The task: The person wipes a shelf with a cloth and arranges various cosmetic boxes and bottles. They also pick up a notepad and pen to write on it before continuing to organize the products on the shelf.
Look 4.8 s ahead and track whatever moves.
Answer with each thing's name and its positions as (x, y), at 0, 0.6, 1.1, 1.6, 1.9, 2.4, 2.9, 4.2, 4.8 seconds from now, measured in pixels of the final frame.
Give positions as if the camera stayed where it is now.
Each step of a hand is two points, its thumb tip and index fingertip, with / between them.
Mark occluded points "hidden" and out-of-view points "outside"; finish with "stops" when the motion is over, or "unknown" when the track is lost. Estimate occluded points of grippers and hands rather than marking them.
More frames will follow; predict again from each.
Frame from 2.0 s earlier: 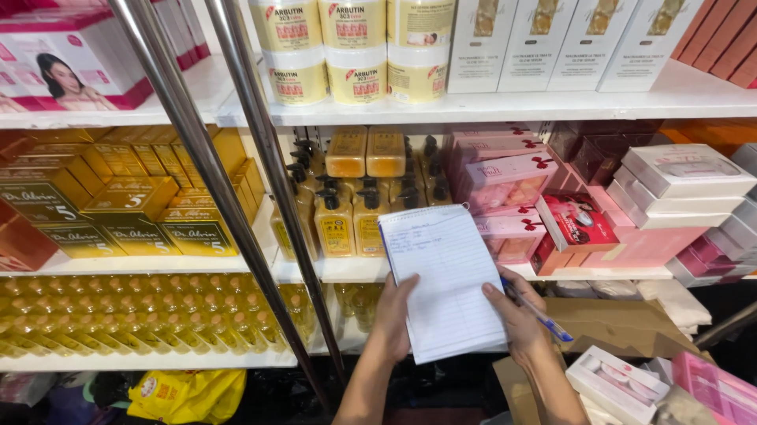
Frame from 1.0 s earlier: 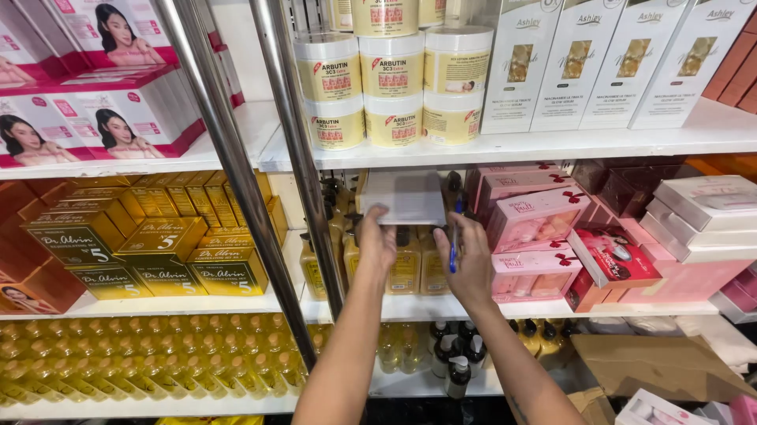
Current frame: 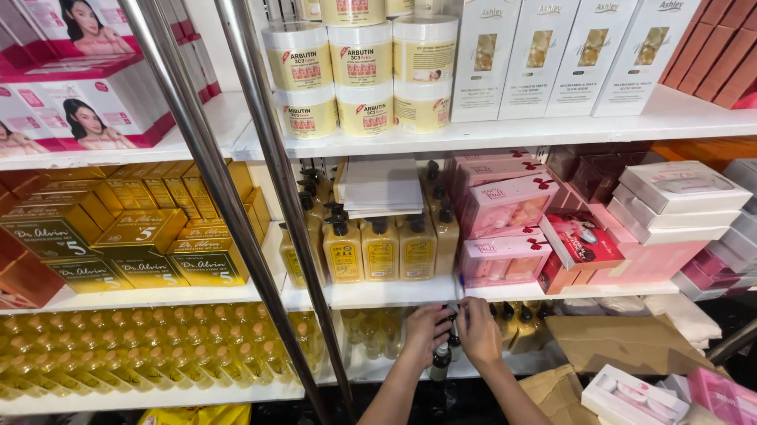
blue pen: (457, 313) (448, 299) (448, 287) (451, 292) (450, 280) (440, 283) stops
left hand: (435, 312)/(440, 306) (437, 313)/(440, 312) (444, 304)/(448, 299) (435, 302)/(435, 293) (439, 304)/(435, 293) (457, 329)/(444, 296) (561, 380)/(540, 335) outside/(588, 390) outside
right hand: (461, 309)/(463, 301) (445, 317)/(447, 290) (449, 317)/(446, 292) (444, 301)/(450, 286) (448, 298)/(445, 285) (480, 329)/(489, 300) (633, 397)/(659, 371) outside outside

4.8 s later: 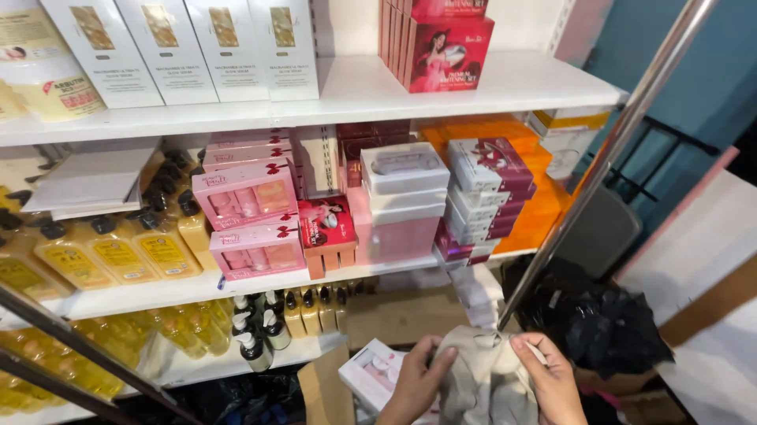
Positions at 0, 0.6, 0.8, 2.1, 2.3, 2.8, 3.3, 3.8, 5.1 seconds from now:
beige cleaning cloth: (487, 380) (478, 320) (512, 308) (525, 59) (542, 80) (548, 78) (569, 76) (576, 56) (519, 328)
left hand: (454, 354)/(453, 352) (393, 288)/(398, 293) (444, 311)/(444, 304) (431, 102)/(411, 78) (418, 107)/(413, 88) (430, 99)/(425, 86) (447, 89)/(428, 92) (447, 73)/(420, 57) (409, 319)/(401, 308)
right hand: (520, 344)/(515, 342) (528, 334)/(516, 320) (560, 326)/(531, 301) (502, 79)/(512, 59) (537, 86)/(540, 75) (538, 94)/(543, 84) (560, 79)/(559, 71) (559, 71)/(571, 52) (512, 317)/(508, 311)

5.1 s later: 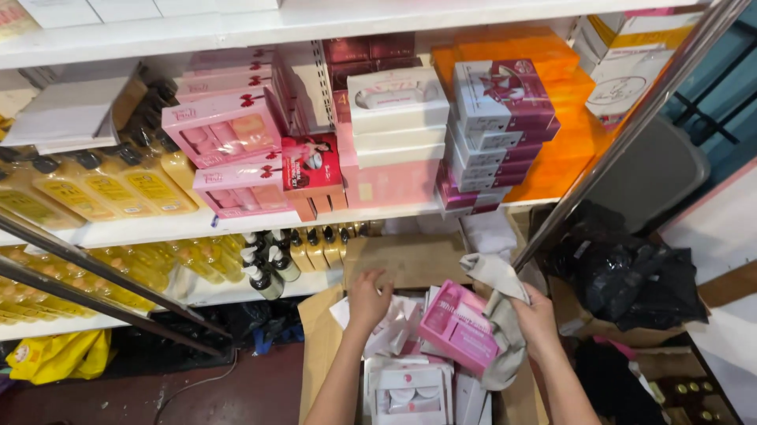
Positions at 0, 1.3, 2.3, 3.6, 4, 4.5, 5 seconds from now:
beige cleaning cloth: (502, 316) (411, 385) hidden hidden hidden hidden hidden
left hand: (391, 285)/(385, 271) (391, 322)/(366, 307) outside outside outside outside outside
right hand: (509, 291)/(506, 282) (444, 404)/(420, 385) outside outside outside outside outside

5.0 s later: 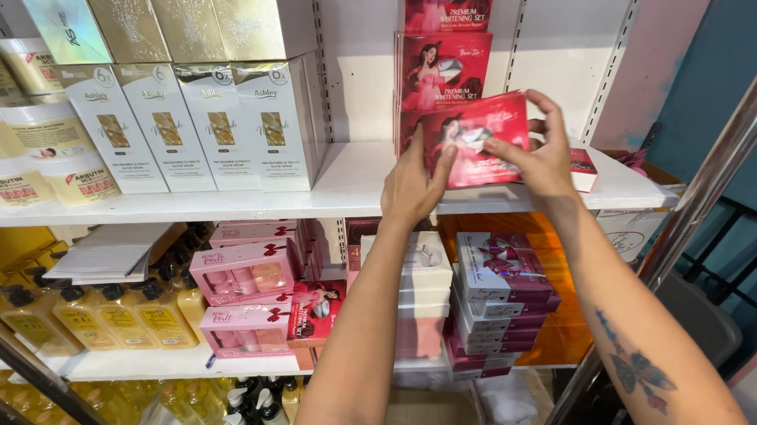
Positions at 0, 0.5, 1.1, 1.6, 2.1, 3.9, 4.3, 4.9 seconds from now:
red whitening set box: (580, 169) (580, 169) (580, 169) (597, 177) (608, 171) (538, 138) stops
pair of red whitening set boxes: (475, 142) (552, 127) (549, 140) (552, 137) (572, 132) (550, 111) stops
red whitening set box: hidden hidden hidden hidden (445, 25) (436, 19) (449, 36) (470, 61)
left hand: (454, 149)/(415, 121) (461, 155)/(433, 137) (464, 164)/(441, 153) (538, 174)/(491, 142) (543, 183)/(509, 141) (430, 108)/(391, 83) (421, 108)/(393, 85) (409, 102)/(390, 87)
right hand: (491, 146)/(529, 94) (570, 101)/(567, 109) (578, 109)/(617, 103) (560, 172)/(610, 117) (552, 184)/(593, 109) outside unknown

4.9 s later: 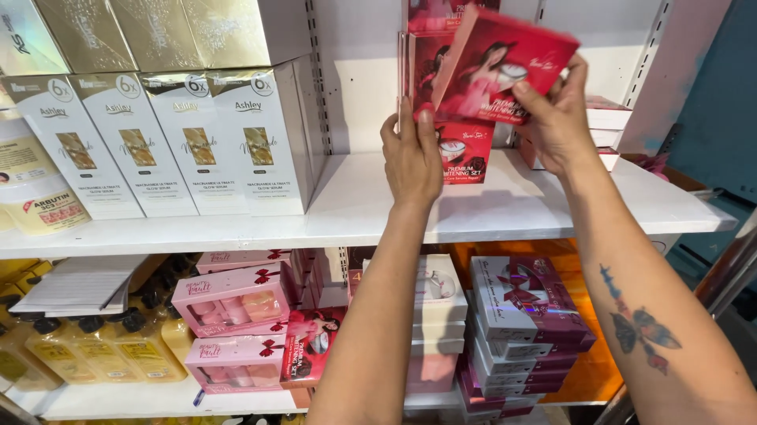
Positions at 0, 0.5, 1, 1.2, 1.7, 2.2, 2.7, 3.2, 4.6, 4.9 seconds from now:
red whitening set box: (503, 68) (473, 106) (471, 158) (471, 163) (467, 164) (462, 127) (462, 139) hidden (642, 178) (642, 178)
red whitening set box: (432, 65) (432, 65) (432, 65) (480, 80) (522, 64) (482, 164) (467, 177) (590, 167) (641, 144) (641, 144)
red whitening set box: (459, 153) (459, 153) hidden hidden hidden hidden (458, 130) hidden (630, 201) (630, 201)
left hand: (428, 117)/(404, 98) (439, 117)/(404, 100) (444, 118)/(412, 111) (448, 119)/(416, 106) (437, 124)/(413, 119) (416, 123)/(409, 121) (475, 200)/(423, 157) (603, 182)/(516, 141) (474, 167)/(440, 116) (459, 168)/(426, 114)
right hand: (519, 83)/(554, 51) (480, 112)/(519, 56) (465, 161)/(523, 88) (468, 153)/(526, 89) (542, 74)/(554, 56) (502, 154)/(511, 132) (490, 161)/(485, 147) (626, 148)/(603, 155) (594, 150)/(671, 103) (485, 98)/(539, 53)

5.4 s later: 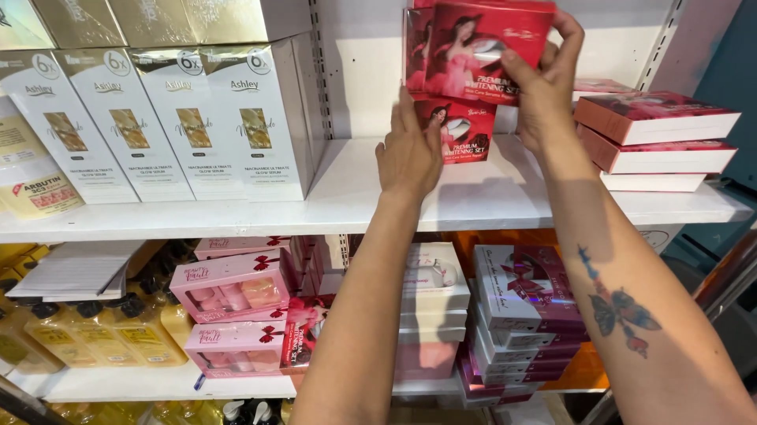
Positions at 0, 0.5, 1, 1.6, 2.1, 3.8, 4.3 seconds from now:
red whitening set box: (487, 52) (455, 128) (461, 134) (462, 134) (650, 20) (659, 62) (659, 62)
red whitening set box: (455, 132) (455, 132) (448, 97) (458, 94) (629, 87) (647, 94) (647, 94)
red whitening set box: hidden hidden hidden outside outside outside (495, 7)
left hand: (444, 121)/(405, 87) (442, 126)/(396, 110) (443, 138)/(405, 120) (431, 125)/(420, 125) (580, 66)/(572, 73) (456, 111)/(434, 58) (444, 98)/(407, 53)
right hand: (504, 54)/(545, 21) (472, 129)/(498, 98) (466, 161)/(481, 116) (487, 158)/(534, 100) (713, 13)/outside outside outside

